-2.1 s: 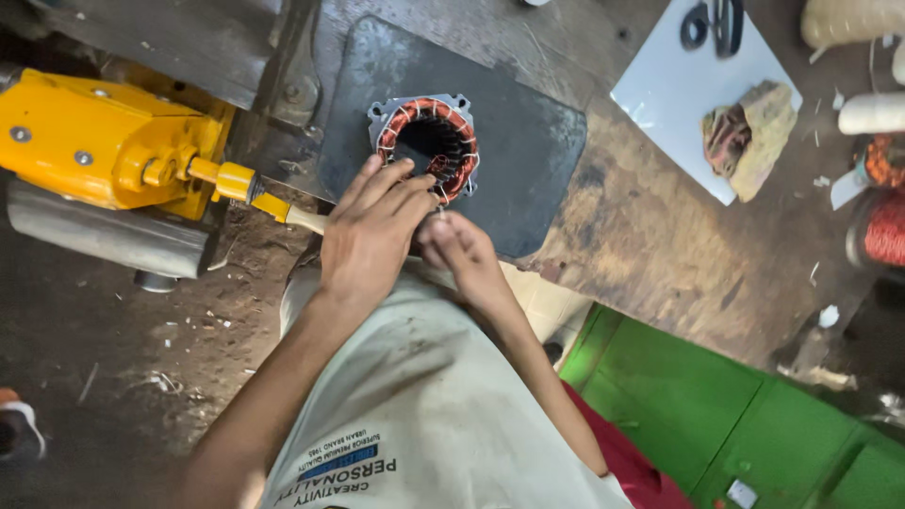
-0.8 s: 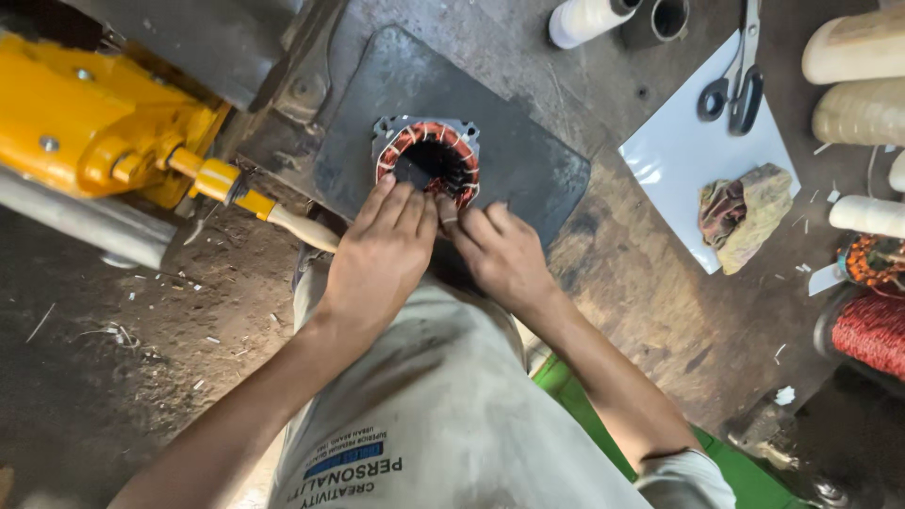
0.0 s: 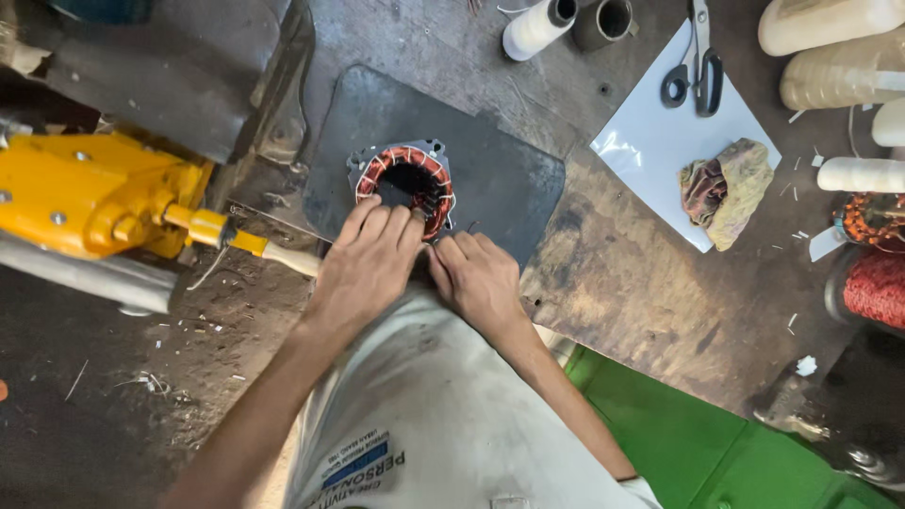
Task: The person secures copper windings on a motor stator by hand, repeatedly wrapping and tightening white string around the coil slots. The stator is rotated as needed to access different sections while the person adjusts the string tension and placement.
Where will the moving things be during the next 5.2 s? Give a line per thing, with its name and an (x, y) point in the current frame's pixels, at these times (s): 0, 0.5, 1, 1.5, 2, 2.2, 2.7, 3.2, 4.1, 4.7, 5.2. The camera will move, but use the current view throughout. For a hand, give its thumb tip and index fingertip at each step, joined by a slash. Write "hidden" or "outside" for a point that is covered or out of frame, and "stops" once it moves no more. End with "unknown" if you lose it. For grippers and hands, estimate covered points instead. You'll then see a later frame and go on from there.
motor stator with copper windings: (404, 189) (395, 190) (402, 202) (410, 219) (401, 204) (400, 207) (407, 202) (408, 196) (412, 216) (403, 207) (402, 204)
white lacing string: (431, 243) (433, 237) (439, 247) (456, 243) (453, 234) (454, 249) (455, 244) (518, 263) (434, 240) (409, 223) (432, 234)
left hand: (417, 248)/(415, 216) (418, 238)/(410, 217) (395, 255)/(411, 232) (397, 275)/(419, 239) (419, 245)/(419, 211) (445, 210)/(448, 183) (406, 262)/(407, 228) (413, 259)/(409, 223) (401, 274)/(400, 257) (397, 256)/(402, 238) (393, 258)/(399, 247)
right hand: (430, 251)/(447, 260) (434, 243)/(453, 251) (428, 260)/(448, 230) (427, 279)/(459, 181) (436, 271)/(454, 189) (433, 260)/(446, 199) (457, 242)/(467, 197) (617, 296)/(607, 292) (454, 237)/(448, 225) (419, 236)/(424, 225) (426, 229)/(419, 212)

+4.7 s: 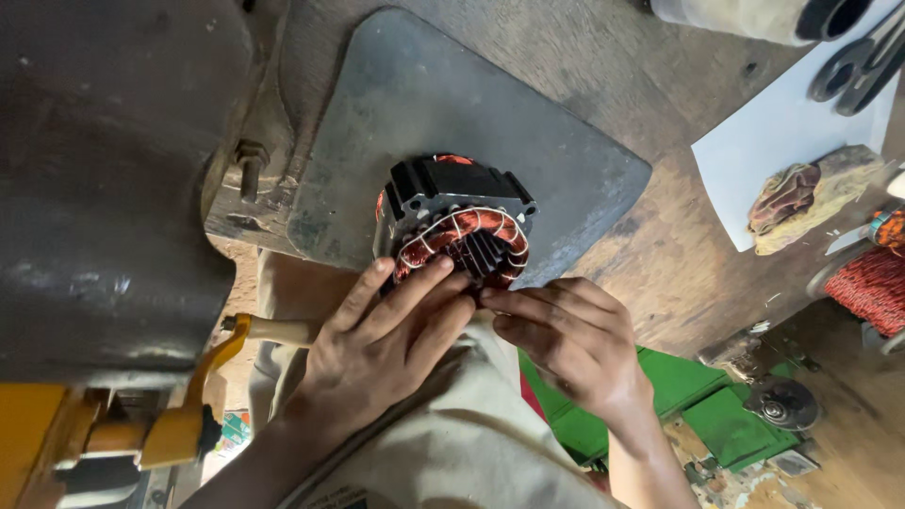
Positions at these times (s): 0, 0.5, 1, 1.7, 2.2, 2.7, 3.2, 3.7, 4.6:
motor stator with copper windings: (458, 238) (456, 234) (462, 225) (491, 278) (494, 269) (482, 252) (492, 262) (442, 180) (455, 208)
white lacing string: (484, 303) (518, 331) (506, 320) (471, 275) (475, 286) (506, 364) (501, 316) hidden hidden
left hand: (452, 323)/(460, 296) (447, 329)/(455, 310) (458, 312)/(455, 294) (478, 335)/(482, 327) (457, 330)/(491, 313) (448, 324)/(483, 302) (454, 333)/(495, 314) (681, 283)/(779, 251) (648, 283)/(720, 248)
right hand: (496, 324)/(511, 323) (504, 308)/(500, 291) (511, 319)/(507, 301) (512, 371)/(517, 366) (487, 281)/(494, 273) (575, 428)/(525, 408) (504, 303)/(548, 233) (465, 248)/(488, 193) (481, 266)/(514, 224)

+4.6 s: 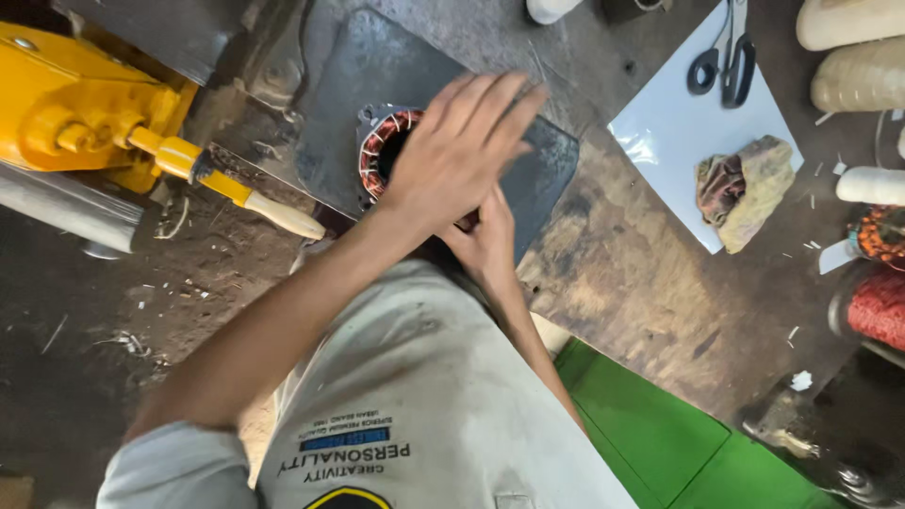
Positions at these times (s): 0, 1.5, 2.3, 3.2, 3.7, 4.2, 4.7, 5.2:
motor stator with copper windings: (406, 158) (398, 149) (406, 150) (384, 134) (400, 151) stops
white lacing string: hidden (430, 194) (439, 209) (476, 252) (455, 191) (455, 189) (455, 186) (446, 186)
left hand: (525, 148)/(540, 82) (394, 226)/(398, 185) (380, 206)/(403, 179) (369, 204)/(391, 173) (383, 212)/(387, 189) (383, 197)/(382, 180) stops
right hand: (433, 212)/(455, 177) (414, 215)/(416, 179) (431, 215)/(436, 182) (524, 210)/(516, 178) (444, 184)/(420, 156) (439, 193)/(416, 164) (438, 194)/(412, 168) (443, 194)/(407, 162)

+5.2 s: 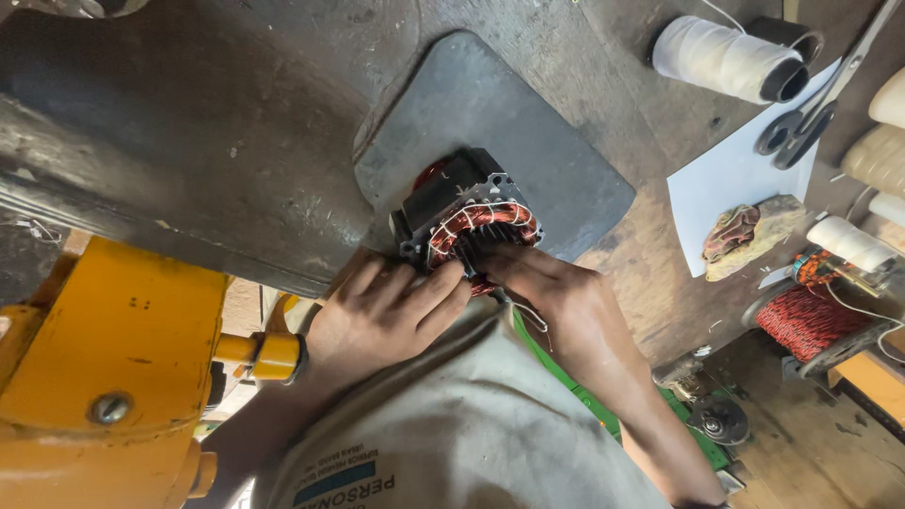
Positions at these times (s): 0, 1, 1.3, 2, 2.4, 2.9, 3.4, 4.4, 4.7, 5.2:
motor stator with copper windings: (471, 226) (475, 235) (489, 253) (489, 245) (500, 265) (492, 253) (498, 257) (478, 292) (482, 282) (475, 249)
white lacing string: (529, 312) (470, 279) (506, 313) (535, 307) (482, 259) (466, 291) (517, 349) (477, 287) (478, 280) (469, 297)
left hand: (446, 298)/(457, 278) (450, 307)/(454, 290) (461, 319)/(460, 299) (442, 311)/(475, 289) (449, 319)/(508, 302) (445, 315)/(498, 286) (445, 319)/(491, 290) (424, 335)/(461, 320) (453, 330)/(464, 321) (441, 312)/(465, 301)
right hand: (519, 309)/(486, 266) (517, 295)/(506, 278) (536, 337)/(551, 327) (518, 336)/(534, 314) (477, 274)/(494, 263) (465, 326)/(457, 322) (527, 394)/(484, 361) (486, 309)/(468, 295) (486, 298)/(465, 285) (466, 305)/(454, 299)

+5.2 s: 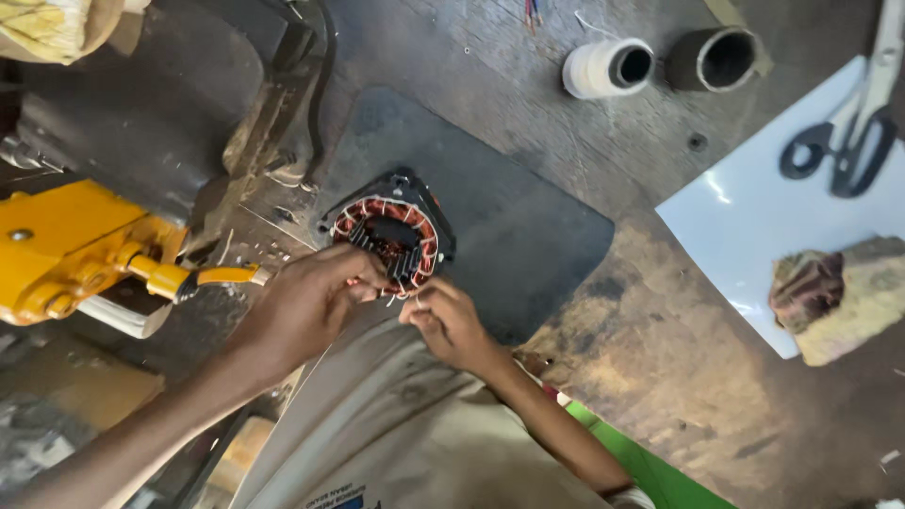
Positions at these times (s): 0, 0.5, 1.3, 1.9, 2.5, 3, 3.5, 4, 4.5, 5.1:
motor stator with copper windings: (386, 238) (391, 235) (388, 235) (390, 240) (334, 259) (352, 262) (360, 263) (346, 248) (376, 250) (384, 240)
white lacing string: (404, 296) (408, 288) (410, 283) (406, 291) (333, 326) (394, 306) (398, 304) (442, 316) (418, 321) (415, 311)
left hand: (356, 290)/(376, 282) (372, 292)/(394, 273) (385, 288)/(407, 264) (396, 286)/(387, 272) (317, 317)/(336, 299) (368, 320)/(373, 274) (370, 321)/(368, 294) (347, 309)/(345, 293) (364, 324)/(367, 302) (367, 319)/(380, 289)
right hand: (415, 311)/(413, 311) (418, 297)/(416, 302) (423, 290)/(418, 293) (435, 284)/(423, 284) (352, 366)/(350, 363) (464, 285)/(437, 300) (480, 281)/(455, 295) (523, 348)/(507, 328) (427, 306)/(428, 303) (406, 306)/(388, 282)

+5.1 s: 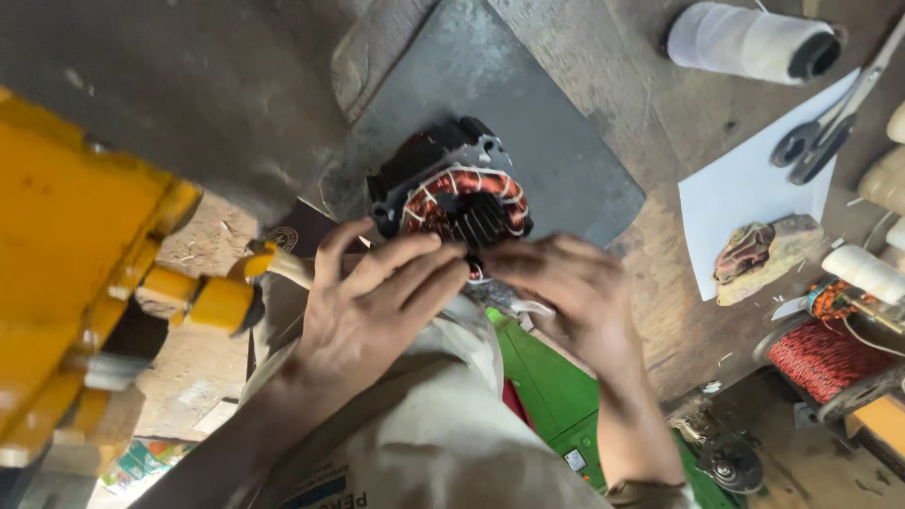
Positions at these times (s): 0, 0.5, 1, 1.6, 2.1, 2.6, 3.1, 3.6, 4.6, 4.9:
motor stator with copper windings: (455, 205) (461, 228) (469, 243) (463, 243) (457, 248) (455, 253) (452, 258) (454, 259) (448, 245) (450, 241)
white lacing string: (526, 303) (506, 314) (484, 322) (456, 288) (467, 293) (451, 283) (454, 289) (433, 298) (446, 272) (453, 242)
left hand: (434, 301)/(457, 268) (456, 296)/(455, 290) (450, 308)/(473, 298) (448, 307)/(452, 303) (445, 309)/(453, 298) (446, 313)/(458, 295) (433, 315)/(442, 313) (447, 314)/(447, 308) (438, 309)/(439, 301) (434, 309)/(437, 303)
right hand: (502, 292)/(490, 268) (518, 306)/(487, 283) (519, 308)/(526, 292) (487, 254)/(488, 243) (466, 293)/(481, 296) (469, 367)/(469, 360) (435, 286)/(451, 277) (443, 324)/(446, 319) (453, 263)/(448, 257) (463, 270)/(486, 270)

